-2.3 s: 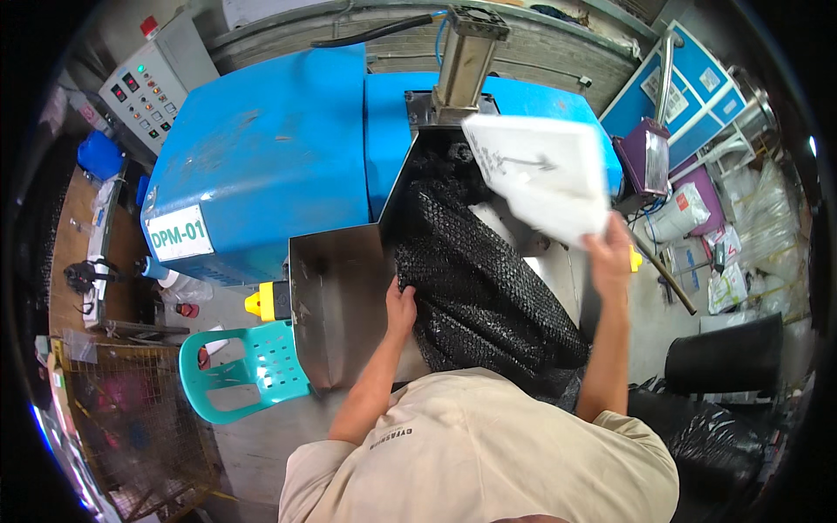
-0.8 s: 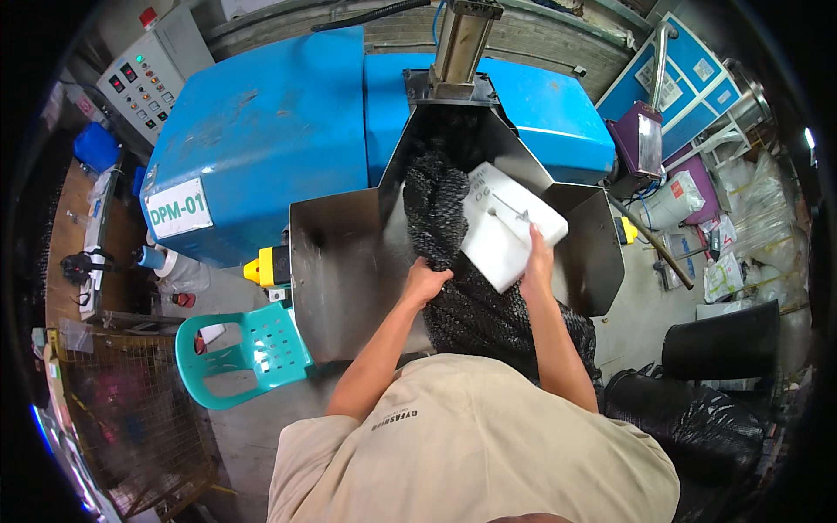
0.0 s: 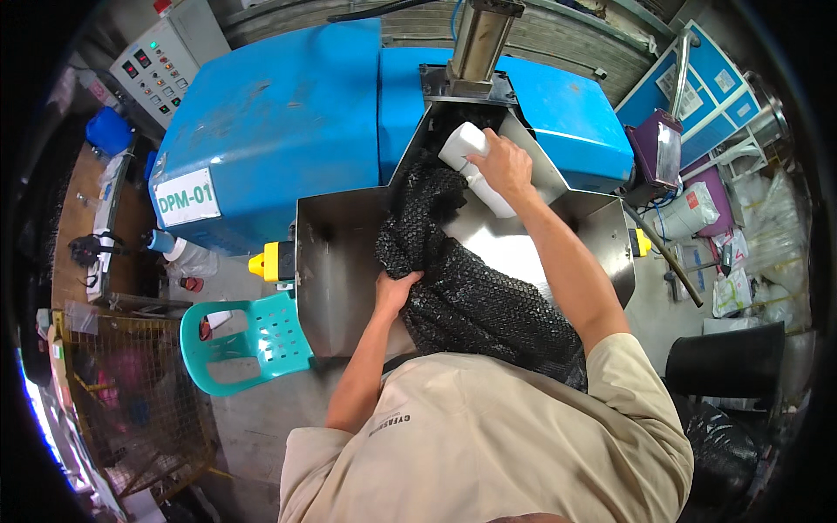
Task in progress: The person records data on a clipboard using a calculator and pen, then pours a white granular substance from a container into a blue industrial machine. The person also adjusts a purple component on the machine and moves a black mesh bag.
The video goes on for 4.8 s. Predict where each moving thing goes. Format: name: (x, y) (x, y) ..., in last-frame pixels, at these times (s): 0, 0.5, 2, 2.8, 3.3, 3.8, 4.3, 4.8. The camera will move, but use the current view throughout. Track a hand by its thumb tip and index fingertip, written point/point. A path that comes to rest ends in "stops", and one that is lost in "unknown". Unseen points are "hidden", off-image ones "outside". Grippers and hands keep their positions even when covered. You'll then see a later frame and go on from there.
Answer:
white foam block with handwriting: (473, 165) (535, 220) (555, 172) (533, 159) (493, 134) (450, 151) (502, 164) (517, 171)
right hand: (473, 157)/(486, 137) (566, 211)/(571, 203) (581, 168)/(596, 141) (557, 139)/(571, 127) (502, 124)/(504, 110) (459, 137)/(453, 119) (547, 178)/(533, 149) (540, 172)/(550, 146)

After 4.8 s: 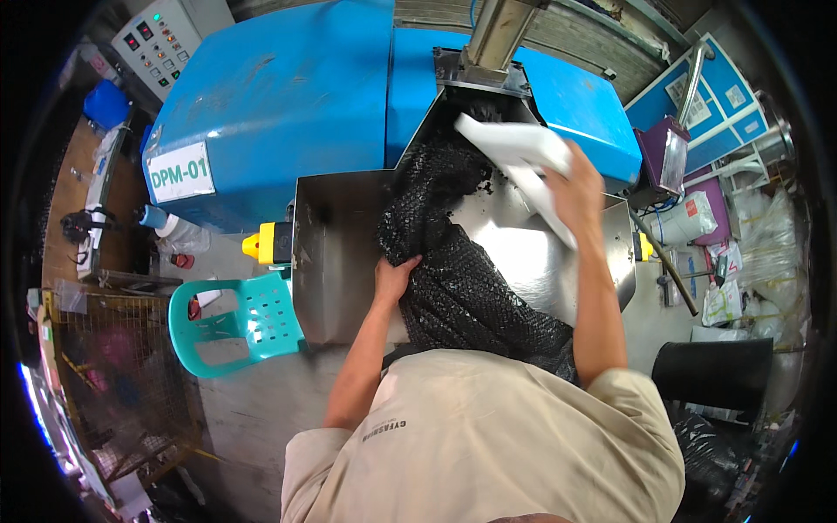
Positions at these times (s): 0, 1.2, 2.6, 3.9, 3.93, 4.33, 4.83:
white foam block with handwriting: (526, 163) (560, 176) (489, 151) (496, 137) (496, 132) (532, 138) (459, 104)
right hand: (550, 167)/(562, 141) (581, 187)/(629, 152) (493, 150)/(481, 122) (516, 133)/(504, 103) (518, 135)/(510, 105) (546, 131)/(555, 99) (487, 115)/(475, 99)

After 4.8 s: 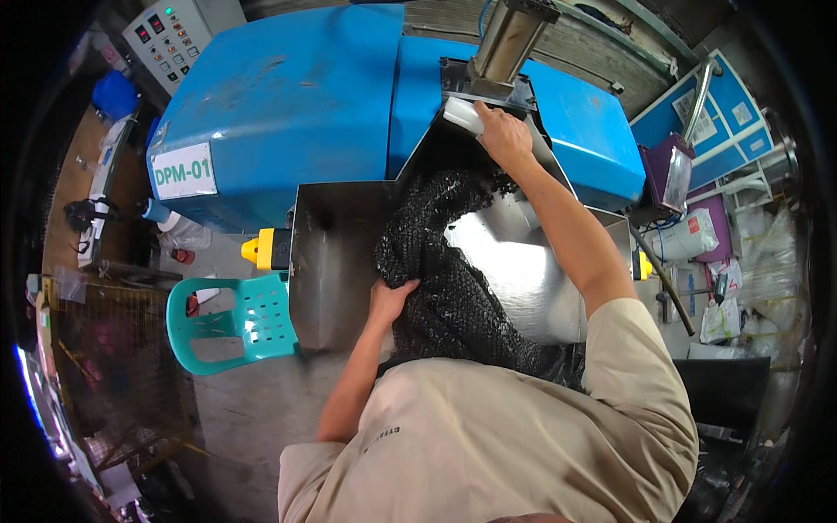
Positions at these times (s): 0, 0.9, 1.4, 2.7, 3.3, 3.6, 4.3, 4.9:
white foam block with handwriting: (464, 118) (464, 120) (456, 144) (576, 241) (500, 162) (508, 161) (619, 261) (468, 186)
black mesh-textured plastic sheet: (447, 288) (451, 283) (449, 282) (487, 285) (499, 270) (509, 280) (499, 288) (491, 287)
left hand: (417, 283)/(403, 274) (417, 278)/(403, 271) (418, 284)/(403, 276) (456, 186)/(448, 176) (470, 236)/(431, 215) (499, 262)/(481, 240) (456, 296)/(449, 272) (440, 312)/(416, 260)
right hand: (491, 129)/(480, 113) (493, 127)/(483, 109) (484, 159)/(469, 139) (603, 277)/(620, 254) (527, 187)/(519, 157) (523, 172)/(526, 144) (648, 298)/(667, 287) (492, 201)/(477, 178)

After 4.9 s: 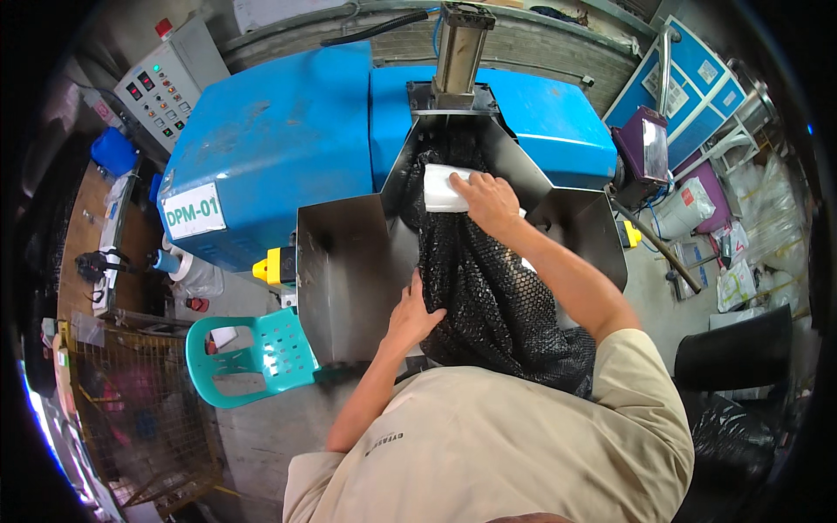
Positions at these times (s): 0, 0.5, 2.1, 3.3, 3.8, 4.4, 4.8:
white foam block with handwriting: (447, 190) (481, 174) (462, 136) (478, 127) (453, 139) (461, 139) (450, 143)
black mesh-textured plastic sheet: (487, 281) (492, 269) (489, 265) (499, 258) (502, 257) (503, 261) (503, 268)
left hand: (442, 312)/(412, 267) (445, 302)/(445, 267) (437, 283)/(441, 261) (463, 284)/(445, 248) (464, 284)/(437, 242) (465, 281)/(437, 238) (464, 265)/(448, 227)
right hand: (471, 200)/(454, 181) (517, 193)/(502, 162) (497, 150)/(479, 118) (486, 126)/(489, 98) (473, 136)/(464, 118) (477, 149)/(470, 121) (462, 146)/(460, 124)

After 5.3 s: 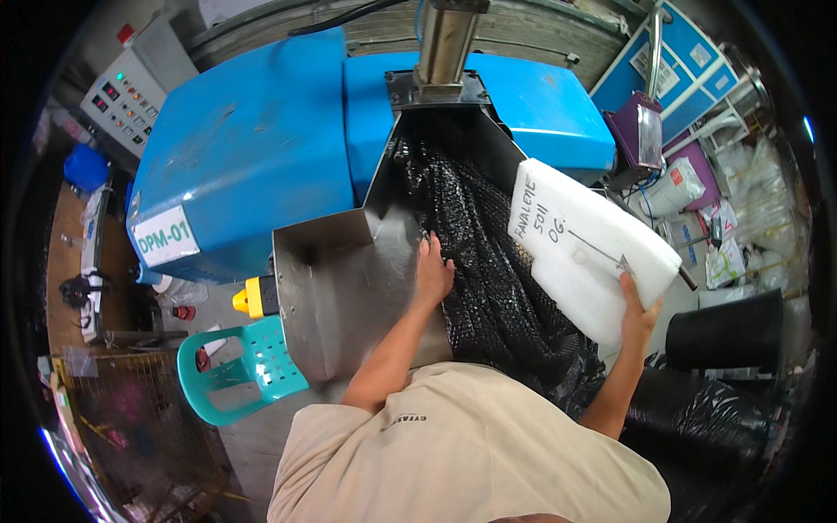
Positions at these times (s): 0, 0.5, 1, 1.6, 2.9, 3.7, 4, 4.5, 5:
white foam block with handwriting: (591, 248) (593, 227) (596, 209) (620, 273) (628, 352) (338, 207) (242, 159) stops
black mesh-textured plastic sheet: (490, 272) (474, 271) (470, 261) (496, 278) (488, 302) (525, 273) (508, 275) (503, 320) (507, 355)
left hand: (449, 260)/(429, 230) (430, 241)/(412, 213) (419, 231)/(399, 203) (461, 268)/(416, 231) (474, 336)/(433, 305) (469, 340)/(469, 312) (444, 329)/(446, 304) (457, 324)/(441, 292) (447, 302)/(440, 280)
right hand: (622, 272)/(644, 269) (637, 261)/(649, 250) (643, 246)/(654, 232) (660, 318)/(669, 304) (651, 381)/(657, 363) (402, 215)/(394, 206) (283, 231)/(283, 233) (505, 404)/(503, 401) (385, 515)/(381, 513)

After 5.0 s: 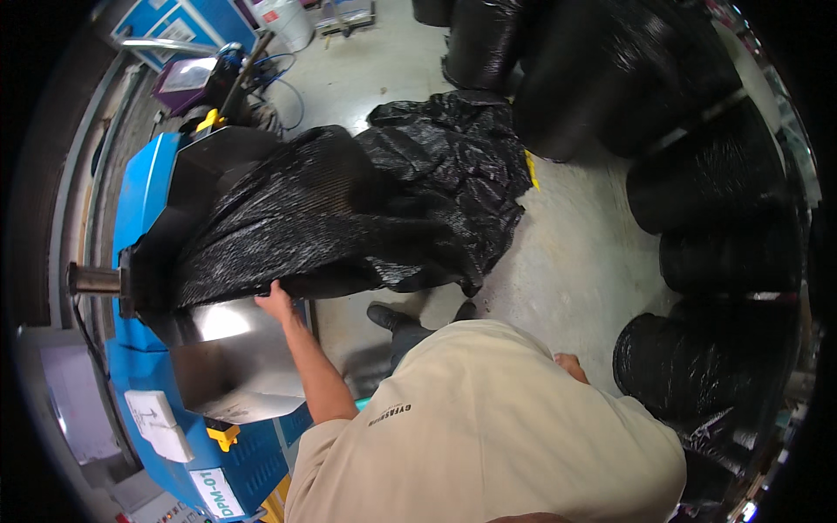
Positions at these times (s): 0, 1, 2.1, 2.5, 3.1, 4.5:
black mesh-textured plastic sheet: (366, 209) (396, 191) (391, 182) stops
left hand: (271, 280)/(258, 283) (374, 193)/(369, 199) (495, 152)/(486, 170) (411, 73)/(399, 88) (396, 71)/(395, 81) (337, 90)/(341, 94)
right hand: (550, 351)/(548, 354) (581, 247)/(582, 251) (487, 51)/(487, 55) (463, 31)/(465, 35) (410, 26)/(415, 27) (327, 29)/(331, 30)

